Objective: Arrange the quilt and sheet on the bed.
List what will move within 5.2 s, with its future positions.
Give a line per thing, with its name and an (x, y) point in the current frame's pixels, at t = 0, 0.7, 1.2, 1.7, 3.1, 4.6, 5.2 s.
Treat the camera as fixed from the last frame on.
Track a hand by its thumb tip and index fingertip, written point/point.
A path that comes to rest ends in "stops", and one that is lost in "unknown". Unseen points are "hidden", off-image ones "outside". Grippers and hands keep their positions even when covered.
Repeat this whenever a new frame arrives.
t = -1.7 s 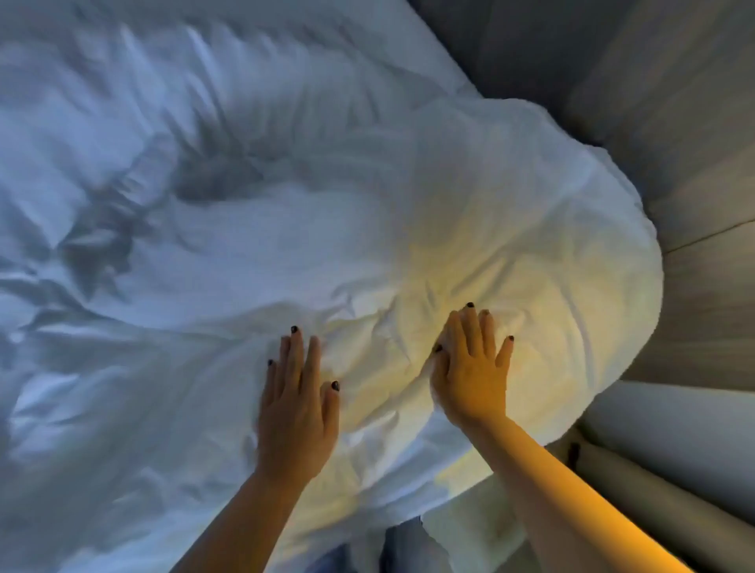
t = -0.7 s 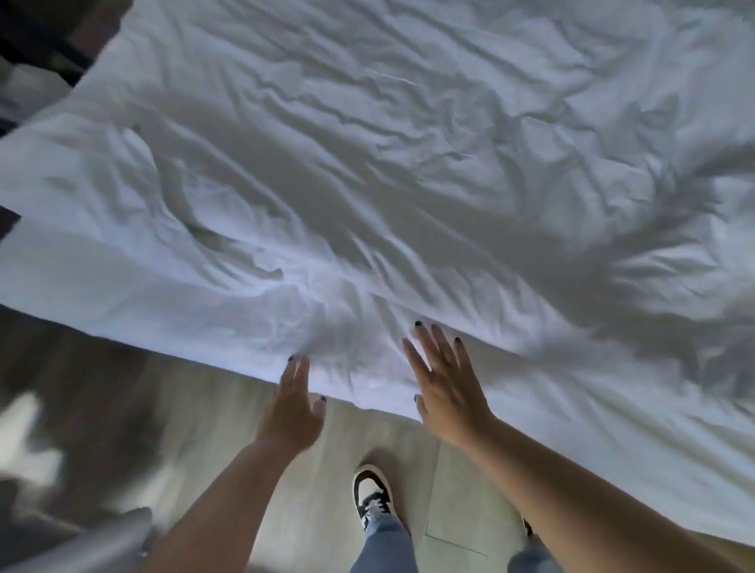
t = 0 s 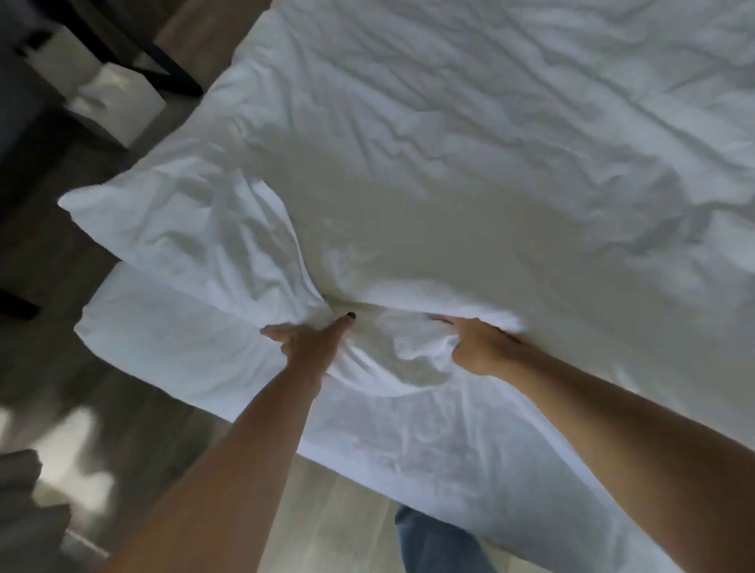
white quilt: (472, 189) (370, 222) (238, 194) (309, 143) (168, 70) (250, 121) (538, 306)
left hand: (345, 316)/(276, 327) (177, 401)/(190, 417) (97, 300)/(84, 274) (157, 245)/(175, 228) (113, 104)/(137, 101) (122, 141)/(136, 156) (233, 94)/(264, 94)
right hand: (452, 345)/(420, 316) (231, 343)/(254, 327) (114, 212)/(178, 219) (177, 170)/(203, 161) outside/(1, 301) (53, 230)/(86, 251) (193, 160)/(209, 186)

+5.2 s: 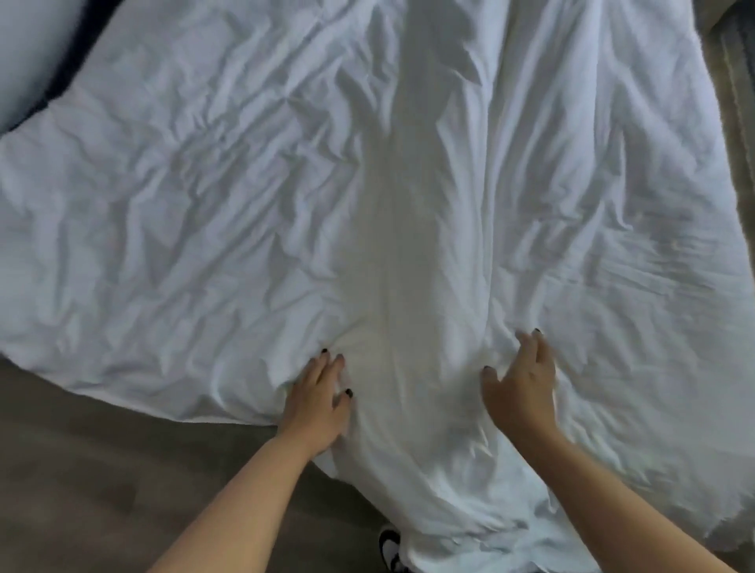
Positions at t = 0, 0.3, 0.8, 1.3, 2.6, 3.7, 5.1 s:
white quilt: (389, 213) (389, 213) (389, 213) (50, 211) outside outside (618, 243)
left hand: (348, 385)/(336, 348) (237, 377)/(210, 344) outside outside outside outside outside
right hand: (489, 372)/(516, 336) (298, 335)/(296, 292) (96, 365)/(126, 320) outside/(36, 306) outside outside outside

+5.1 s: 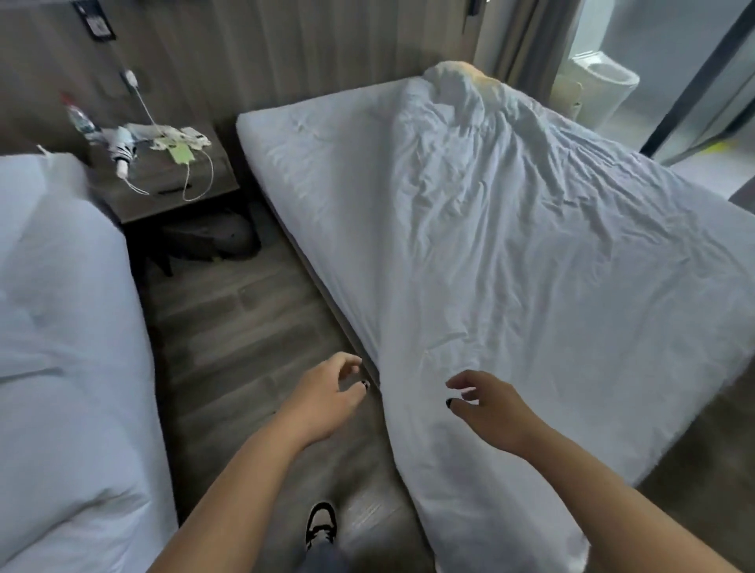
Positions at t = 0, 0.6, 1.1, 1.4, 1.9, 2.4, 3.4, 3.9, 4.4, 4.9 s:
white quilt: (543, 272) (543, 272) (543, 272) (543, 272) (543, 272) (543, 272) (435, 103) (437, 111) (436, 101) (442, 120)
left hand: (364, 382)/(363, 361) (327, 219)/(331, 213) (326, 155)/(327, 150) (300, 119)/(302, 119) (304, 79)/(307, 82) (348, 120)/(347, 115) (356, 146)/(358, 140) (365, 146)/(366, 137) (398, 111)/(402, 119) (389, 118)/(389, 119)
right hand: (448, 399)/(445, 386) (374, 233)/(375, 229) (370, 150)/(370, 150) (337, 121)/(340, 122) (338, 92)/(343, 95) (358, 128)/(367, 126) (412, 126)/(439, 127) (416, 132)/(422, 134) (434, 113)/(446, 107) (407, 143)/(426, 135)

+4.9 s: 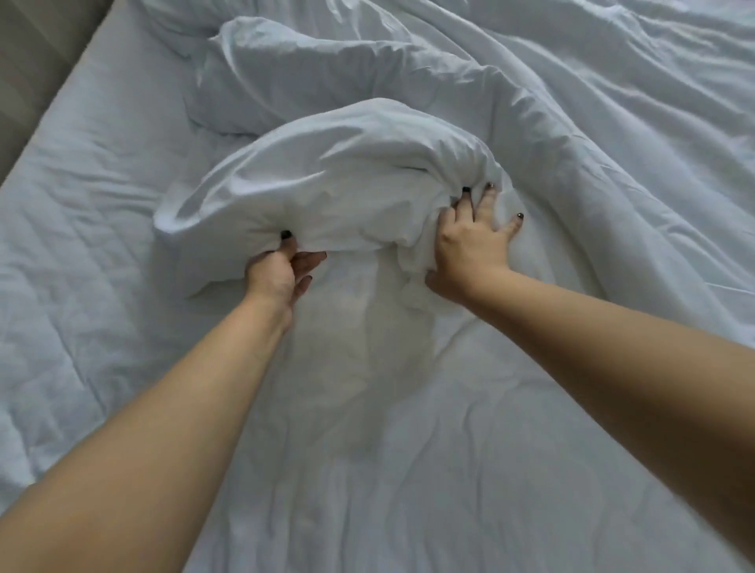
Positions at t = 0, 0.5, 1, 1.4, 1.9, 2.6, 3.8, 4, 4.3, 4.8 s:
white quilt: (507, 154) (463, 179) (473, 180) (476, 187) (475, 223) (358, 347) (428, 462) (406, 478) (409, 516) (592, 495)
left hand: (292, 238)/(305, 243) (215, 324)/(228, 321) (334, 266)/(350, 277) (334, 241)/(385, 262) (337, 319)/(336, 308) outside outside outside outside outside
right hand: (432, 272)/(454, 213) (470, 301)/(445, 294) (461, 314)/(420, 240) (445, 298)/(433, 303) (442, 418)/(434, 352) outside outside outside outside outside

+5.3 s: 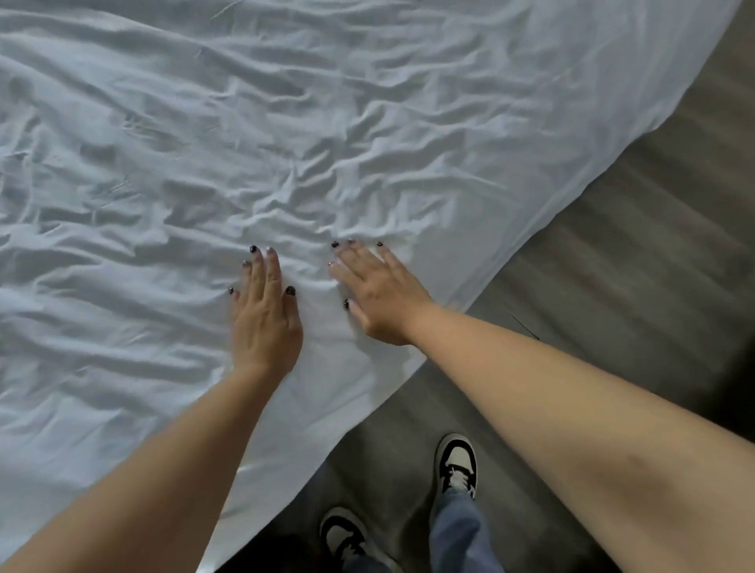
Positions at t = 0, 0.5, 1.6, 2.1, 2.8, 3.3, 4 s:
white quilt: (283, 189) (283, 189) outside outside outside outside outside
left hand: (288, 291)/(268, 251) (306, 267)/(283, 236) outside outside outside outside outside
right hand: (349, 298)/(332, 257) (428, 157)/(448, 116) outside outside outside outside outside

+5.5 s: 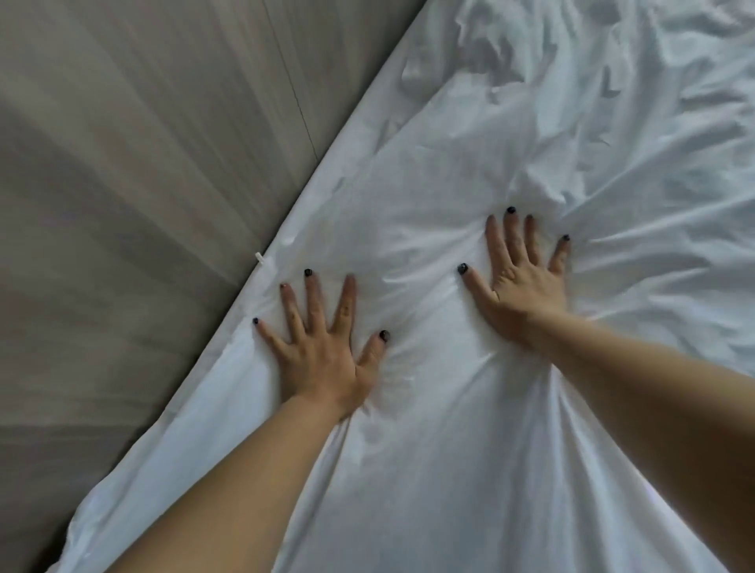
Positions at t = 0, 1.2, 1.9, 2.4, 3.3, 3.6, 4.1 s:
white quilt: (507, 307) (545, 124) (505, 200) (505, 200) (389, 490) (373, 512) (390, 512)
left hand: (381, 329)/(341, 276) (406, 43)/(404, 55) (390, 204)/(368, 173) (292, 361)/(264, 321) outside outside outside
right hand: (466, 264)/(495, 215) (490, 196)/(514, 158) (490, 195)/(513, 156) (492, 189)/(520, 158) outside outside outside

